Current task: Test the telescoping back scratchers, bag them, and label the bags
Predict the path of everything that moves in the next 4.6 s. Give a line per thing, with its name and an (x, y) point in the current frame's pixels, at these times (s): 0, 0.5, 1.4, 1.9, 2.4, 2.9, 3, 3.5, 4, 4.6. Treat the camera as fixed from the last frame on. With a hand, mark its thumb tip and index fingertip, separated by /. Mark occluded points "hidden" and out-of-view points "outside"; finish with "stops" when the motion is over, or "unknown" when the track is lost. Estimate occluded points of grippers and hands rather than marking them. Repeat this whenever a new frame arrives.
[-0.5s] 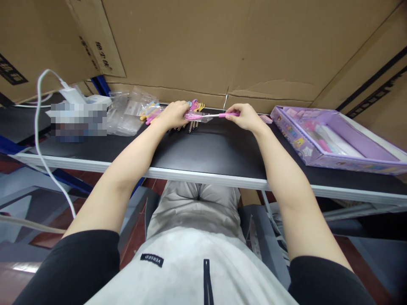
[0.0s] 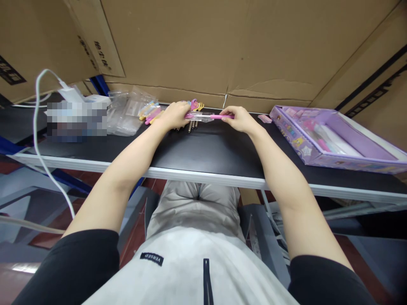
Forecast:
pink telescoping back scratcher with grip: (204, 117) (194, 118) (193, 118) (195, 119) (190, 115) (212, 126) (214, 128) (217, 121) stops
clear plastic sleeve bag: (185, 117) (187, 116) (192, 118) (194, 119) (191, 116) (214, 129) (215, 131) (217, 123) stops
left hand: (188, 117)/(190, 115) (189, 117)/(192, 115) (195, 119)/(198, 119) (195, 120)/(197, 121) (200, 118)/(203, 121) (217, 131)/(230, 131) (218, 133)/(233, 133) (212, 125)/(222, 120) (207, 119)/(210, 115) (206, 129)/(213, 118)
right hand: (216, 119)/(217, 118) (213, 122)/(216, 119) (203, 122)/(209, 121) (206, 125)/(209, 123) (208, 118)/(214, 121) (209, 111)/(213, 116) (211, 109)/(214, 116) (220, 112)/(223, 110) stops

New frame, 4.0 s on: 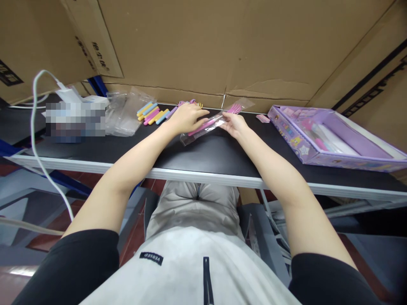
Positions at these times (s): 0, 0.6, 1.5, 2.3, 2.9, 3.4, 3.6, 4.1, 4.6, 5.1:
pink telescoping back scratcher with grip: (216, 120) (215, 120) (178, 107) (172, 120) (171, 120) (171, 122) (171, 121) (171, 121) stops
clear plastic sleeve bag: (215, 122) (215, 121) (180, 106) (175, 120) (174, 120) (175, 121) stops
small pink label card: hidden hidden hidden hidden hidden hidden hidden (264, 110) (236, 104) (228, 119)
left hand: (205, 119)/(208, 115) (204, 129)/(211, 118) (169, 113)/(172, 110) (160, 126)/(166, 121) (158, 127)/(164, 124) (162, 129)/(166, 125) (162, 129)/(166, 125) (162, 130)/(165, 125) (164, 131)/(165, 127) (179, 124)/(174, 114)
right hand: (221, 114)/(223, 112) (219, 113)/(220, 111) (255, 112)/(254, 109) (260, 120)/(267, 116) (261, 119)/(269, 115) unknown

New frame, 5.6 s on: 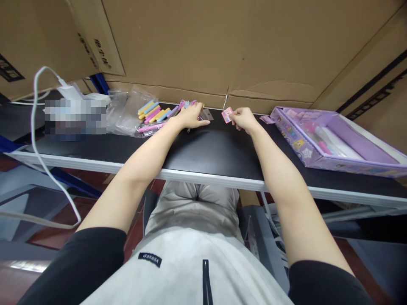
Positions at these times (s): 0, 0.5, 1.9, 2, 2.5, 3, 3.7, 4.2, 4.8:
small pink label card: (227, 115) (219, 113) (216, 112) (216, 111) (215, 108) (218, 112) (220, 114) (218, 116) (216, 118)
left hand: (207, 123)/(203, 113) (204, 124)/(204, 117) (210, 122)/(215, 110) (211, 123)/(215, 110) (211, 125)/(215, 113) (210, 126)/(213, 110) (210, 127)/(213, 112) stops
right hand: (229, 117)/(231, 118) (219, 114)/(222, 116) (216, 114)/(216, 112) (216, 113)/(215, 113) (213, 110)/(218, 110) (220, 113)/(220, 113) (220, 115)/(224, 112) (218, 118)/(219, 108) (219, 118)/(218, 112)

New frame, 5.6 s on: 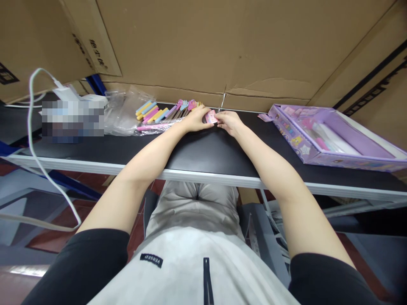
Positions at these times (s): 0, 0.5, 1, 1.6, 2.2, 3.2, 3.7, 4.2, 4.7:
pink telescoping back scratcher with grip: (165, 125) (165, 126) (165, 126) (178, 126) (193, 123) (190, 100) stops
clear plastic sleeve bag: (171, 125) (171, 125) (172, 125) (181, 125) (197, 122) (189, 97) stops
small pink label card: (211, 118) (210, 118) (210, 117) (215, 115) (226, 110) (173, 63) (171, 72) (166, 75) (167, 78)
left hand: (211, 126)/(212, 114) (211, 125)/(213, 114) (211, 125)/(213, 114) (199, 117)/(199, 110) (194, 126)/(193, 123) (190, 95)/(189, 96) (194, 94)/(192, 98) (195, 95)/(190, 98) (204, 100)/(198, 103)
right hand: (213, 117)/(216, 116) (213, 118)/(215, 116) (211, 111)/(214, 114) (219, 118)/(222, 111) (231, 113)/(233, 107) (196, 124)/(204, 125) (198, 122)/(208, 124) (203, 115)/(206, 111) (202, 118)/(204, 108)

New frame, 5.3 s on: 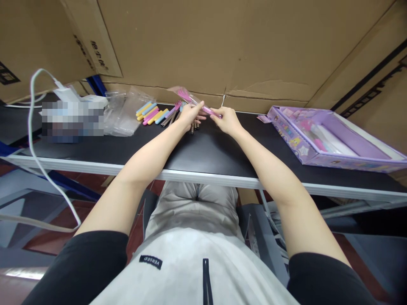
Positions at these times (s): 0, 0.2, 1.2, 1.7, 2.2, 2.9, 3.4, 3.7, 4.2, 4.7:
pink telescoping back scratcher with grip: (199, 105) (206, 103) (323, 133) (319, 137) (321, 138) (324, 139) stops
clear plastic sleeve bag: (196, 103) (203, 102) (321, 132) (318, 136) (320, 136) (323, 137) stops
small pink label card: (174, 90) (183, 94) hidden hidden hidden hidden hidden hidden hidden hidden
pink-claw metal back scratcher: hidden hidden hidden hidden hidden (187, 119) (187, 118) (189, 118) (193, 116) (211, 120)
left hand: (205, 102)/(204, 108) (206, 105)/(205, 109) (209, 118)/(209, 119) (209, 119)/(210, 120) (199, 115)/(199, 117) unknown
right hand: (209, 116)/(206, 111) (218, 112)/(214, 107) (309, 138)/(305, 135) (303, 140)/(303, 144) (265, 106)/(265, 106) (220, 128)/(216, 126) (220, 128)/(215, 127) (219, 128)/(215, 127) (217, 128)/(213, 121) (213, 124)/(207, 114)

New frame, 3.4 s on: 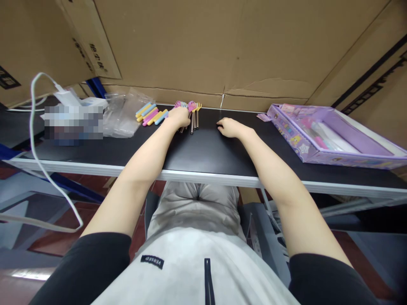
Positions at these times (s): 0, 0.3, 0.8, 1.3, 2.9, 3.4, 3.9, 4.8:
pink-claw metal back scratcher: (186, 118) (188, 119) (193, 116) (210, 120) stops
pink handle grip: (150, 116) (150, 116) (150, 116) (150, 116) (150, 116) (152, 116) (153, 117) (156, 104)
left hand: (185, 124)/(186, 118) (188, 123)/(187, 120) (194, 121)/(193, 120) (205, 124)/(204, 124) unknown
right hand: (219, 128)/(215, 126) (219, 127)/(215, 126) (217, 127)/(212, 121) (213, 123)/(207, 114) (210, 124)/(211, 122) stops

